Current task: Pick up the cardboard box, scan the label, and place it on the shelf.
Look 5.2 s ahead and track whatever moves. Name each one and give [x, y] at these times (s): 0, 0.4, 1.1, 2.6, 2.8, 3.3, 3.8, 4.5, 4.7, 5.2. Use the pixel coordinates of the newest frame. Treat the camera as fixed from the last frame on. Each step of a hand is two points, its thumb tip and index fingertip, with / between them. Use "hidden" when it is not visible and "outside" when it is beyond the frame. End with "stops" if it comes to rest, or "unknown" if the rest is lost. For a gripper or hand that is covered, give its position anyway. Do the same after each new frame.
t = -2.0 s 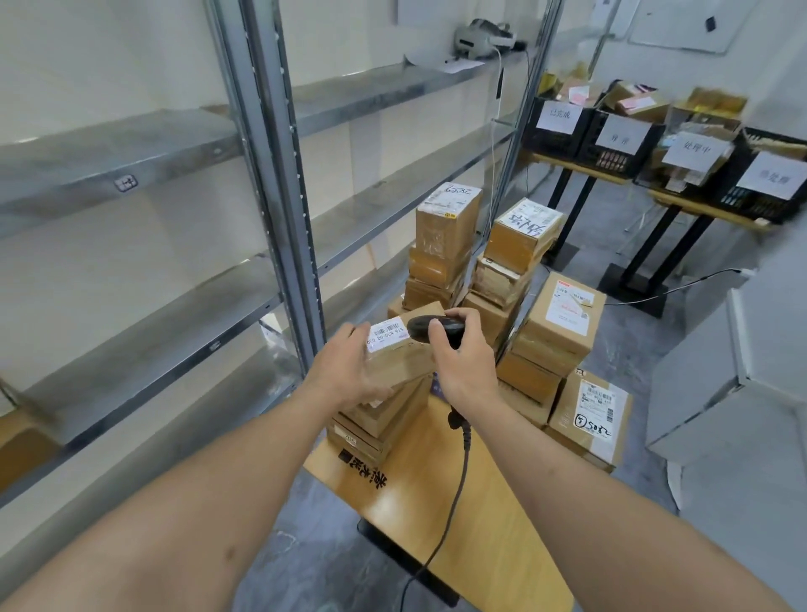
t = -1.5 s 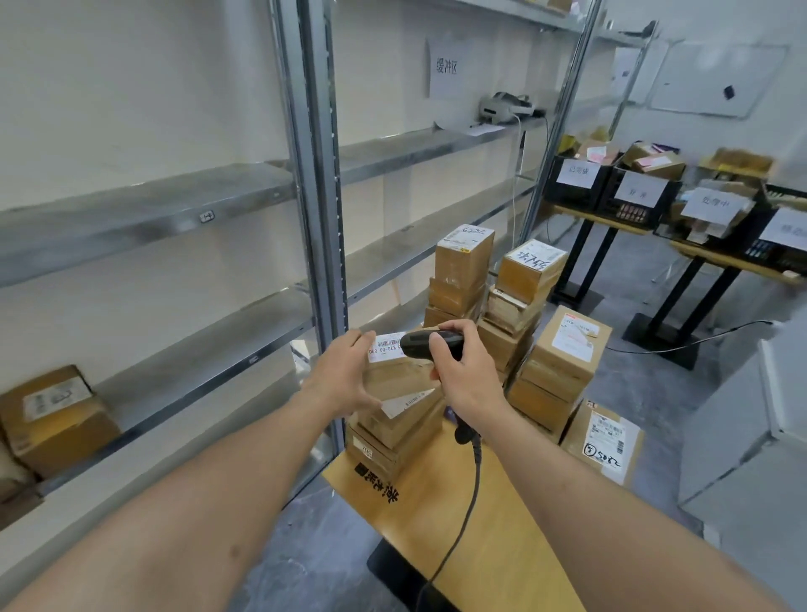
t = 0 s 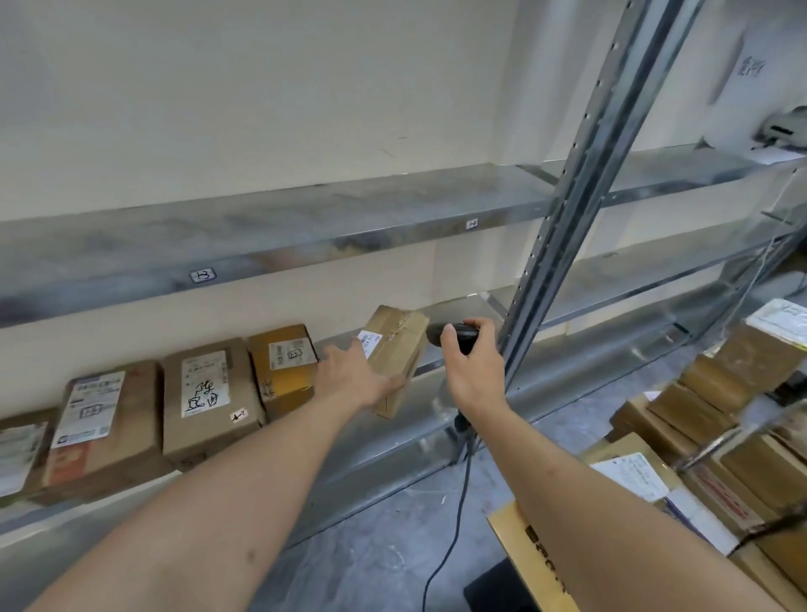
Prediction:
black corded barcode scanner: [456, 336] [429, 319] [412, 320] [406, 314] [406, 311] [424, 323] [552, 405] [752, 528] [752, 526] [718, 522]
taped cardboard box with small label: [392, 353] [370, 347] [348, 356] [334, 351] stops
left hand: [412, 375]/[363, 352] [401, 357]/[349, 346] [389, 363]/[348, 350] [373, 351]/[345, 331] [371, 342]/[350, 332] [383, 346]/[371, 333] [483, 412]/[477, 384] [646, 524]/[617, 481] [646, 527]/[616, 468] [620, 535]/[586, 449]
right hand: [453, 325]/[463, 325] [425, 310]/[433, 311] [409, 313]/[416, 313] [403, 308]/[410, 307] [402, 303]/[409, 302] [419, 312]/[431, 314] [550, 391]/[564, 396] [756, 515]/[762, 516] [756, 514]/[761, 519] [719, 510]/[726, 516]

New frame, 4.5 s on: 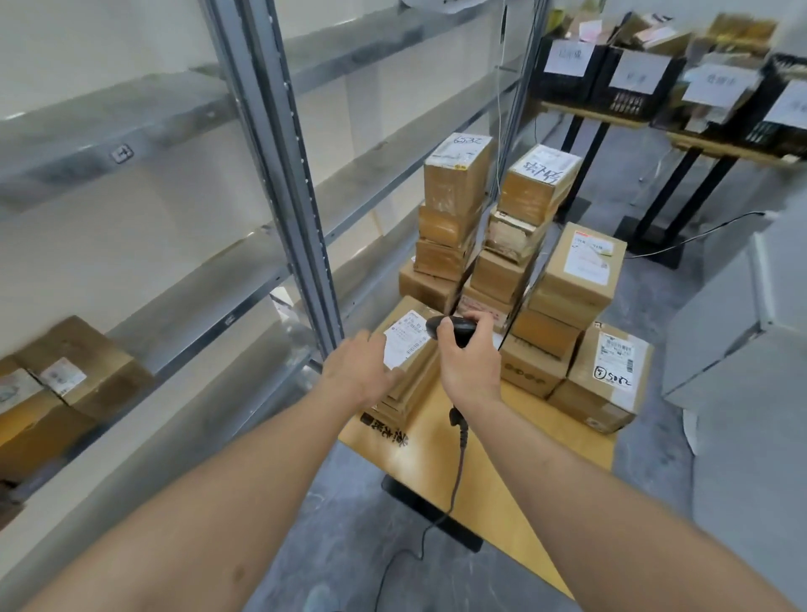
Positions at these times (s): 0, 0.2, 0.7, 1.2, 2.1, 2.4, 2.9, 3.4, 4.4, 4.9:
black corded barcode scanner: [454, 329] [464, 327] [452, 337] [420, 343] [396, 329] [378, 321] [323, 292] [207, 272] stops
slim cardboard box with large label: [405, 342] [410, 340] [398, 346] [380, 369] [352, 349] [340, 340] [290, 322] [200, 301] [179, 312] [171, 311]
left hand: [401, 367]/[381, 345] [412, 368]/[385, 334] [405, 385]/[366, 330] [369, 376]/[348, 359] unknown
right hand: [450, 319]/[461, 317] [461, 318]/[470, 318] [448, 327]/[458, 328] [415, 333]/[427, 332] [393, 318]/[405, 317] [371, 305]/[381, 306] [310, 276]/[328, 274] [191, 259]/[213, 260] [201, 266]/[212, 265] [205, 262]/[217, 262]

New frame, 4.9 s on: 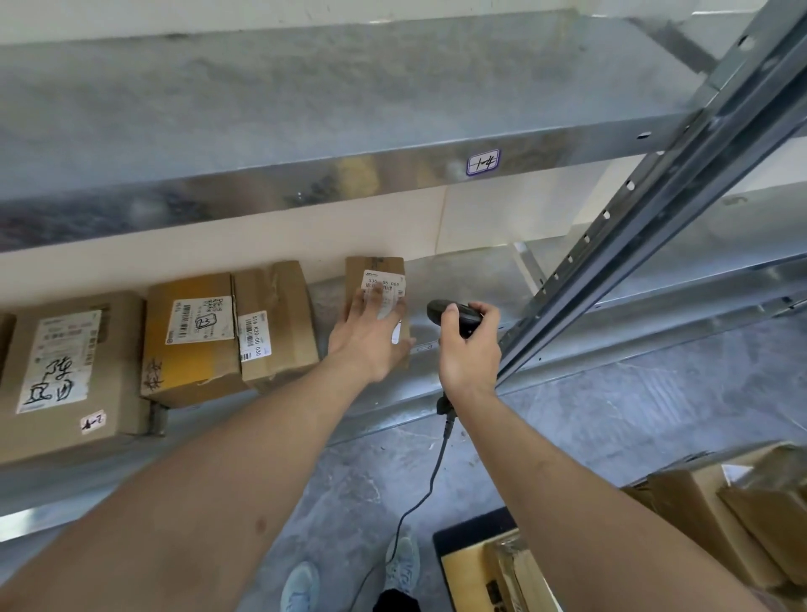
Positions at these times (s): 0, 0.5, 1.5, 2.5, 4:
black corded barcode scanner: [455, 315] [433, 316] [455, 442] outside outside
slim cardboard box with large label: [377, 303] [338, 298] stops
wide cardboard box with blue-marked label: [521, 575] [521, 575] [521, 575] [521, 575] outside
left hand: [411, 335]/[400, 296] [380, 325]/[363, 288] [398, 417]/[399, 378] outside outside/[589, 528]
right hand: [455, 307]/[465, 309] [431, 309]/[442, 308] [457, 432]/[481, 430] outside outside

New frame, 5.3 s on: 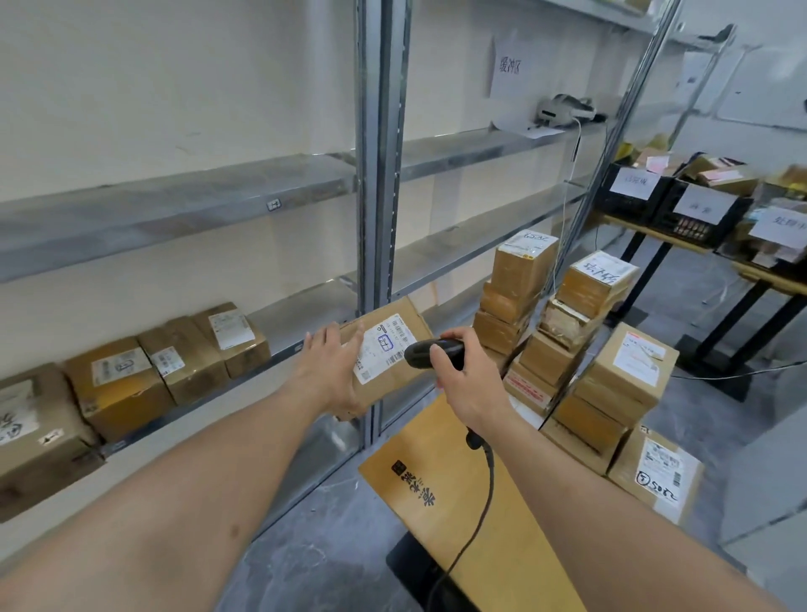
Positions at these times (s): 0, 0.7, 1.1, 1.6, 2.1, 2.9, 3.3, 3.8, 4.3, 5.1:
black corded barcode scanner: [436, 355] [344, 294] [330, 274] [349, 257] [351, 272] [335, 280] [331, 283] [334, 287] [322, 279] [357, 311]
wide cardboard box with blue-marked label: [385, 350] [296, 310] [281, 297] [297, 281] [296, 298] [283, 307] [275, 307] stops
left hand: [374, 410]/[357, 319] [320, 333]/[262, 303] [307, 308]/[252, 294] [330, 286]/[274, 278] [333, 298]/[290, 288] [306, 303]/[293, 289] [296, 303]/[284, 288] [290, 303]/[282, 289] [290, 296]/[282, 287] [330, 330]/[333, 307]
right hand: [434, 346]/[439, 338] [339, 285]/[352, 284] [325, 266]/[338, 267] [345, 250]/[356, 250] [348, 267]/[357, 267] [332, 275]/[341, 275] [327, 278]/[336, 279] [331, 281]/[340, 281] [319, 274]/[328, 274] [352, 299]/[372, 303]

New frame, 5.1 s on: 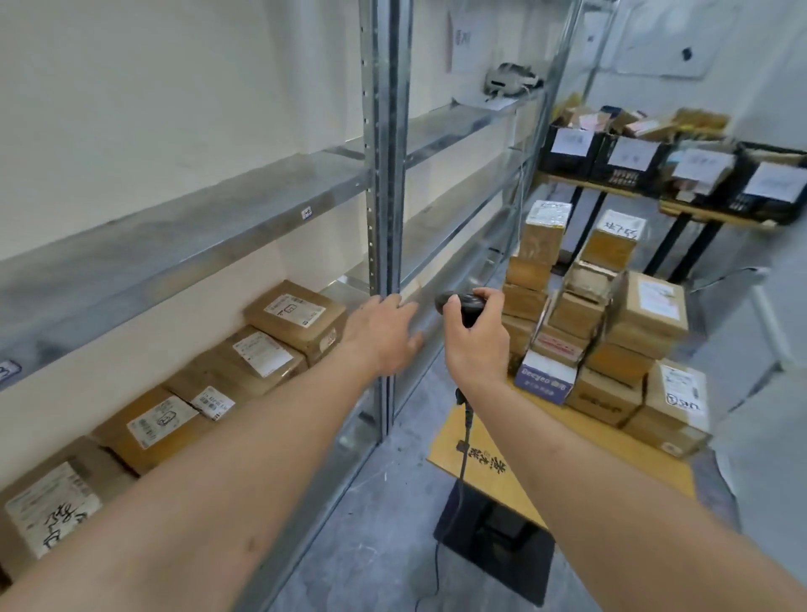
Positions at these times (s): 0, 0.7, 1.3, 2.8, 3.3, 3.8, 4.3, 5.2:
black corded barcode scanner: [462, 307] outside outside [798, 436] outside outside outside [553, 492]
cardboard box marked 5082: [673, 405] [673, 405] [673, 405] [705, 415] [764, 421] [772, 415] [672, 437] [427, 496]
left hand: [423, 330]/[411, 307] [752, 456]/[715, 418] outside/[774, 425] [750, 460]/[687, 404] [805, 479]/[741, 394] outside/[764, 382] [710, 530]/[667, 407] [520, 559]/[396, 527]
right hand: [458, 295]/[472, 295] outside outside [796, 431]/[799, 428] outside outside outside/[803, 440] [554, 489]/[543, 464]

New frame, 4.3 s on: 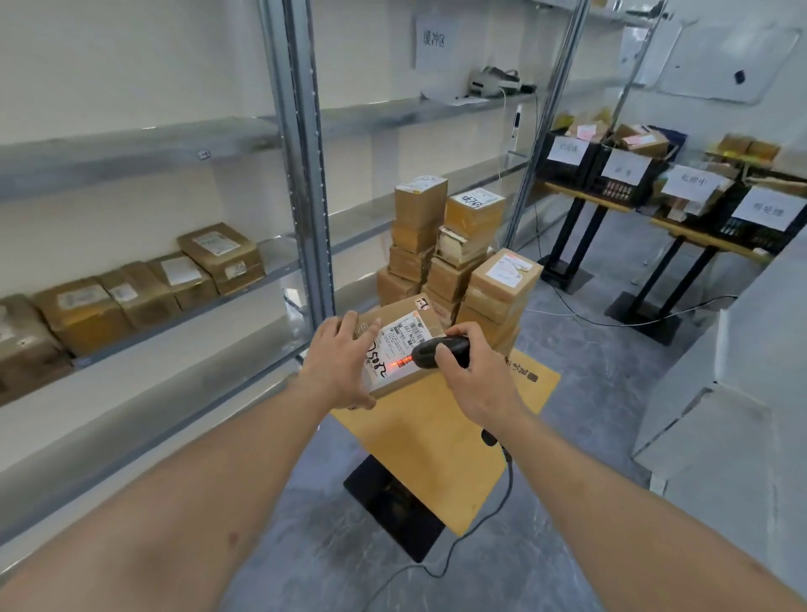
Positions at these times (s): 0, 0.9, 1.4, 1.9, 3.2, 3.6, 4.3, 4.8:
black corded barcode scanner: [443, 352] [226, 328] [28, 337] outside outside hidden outside outside
cardboard box marked 5082: [398, 344] [164, 336] outside outside hidden hidden hidden hidden
left hand: [384, 405]/[379, 311] [212, 380]/[130, 338] [12, 403]/outside outside unknown
right hand: [442, 347]/[447, 337] [219, 321]/[232, 312] [9, 334]/[33, 318] outside unknown

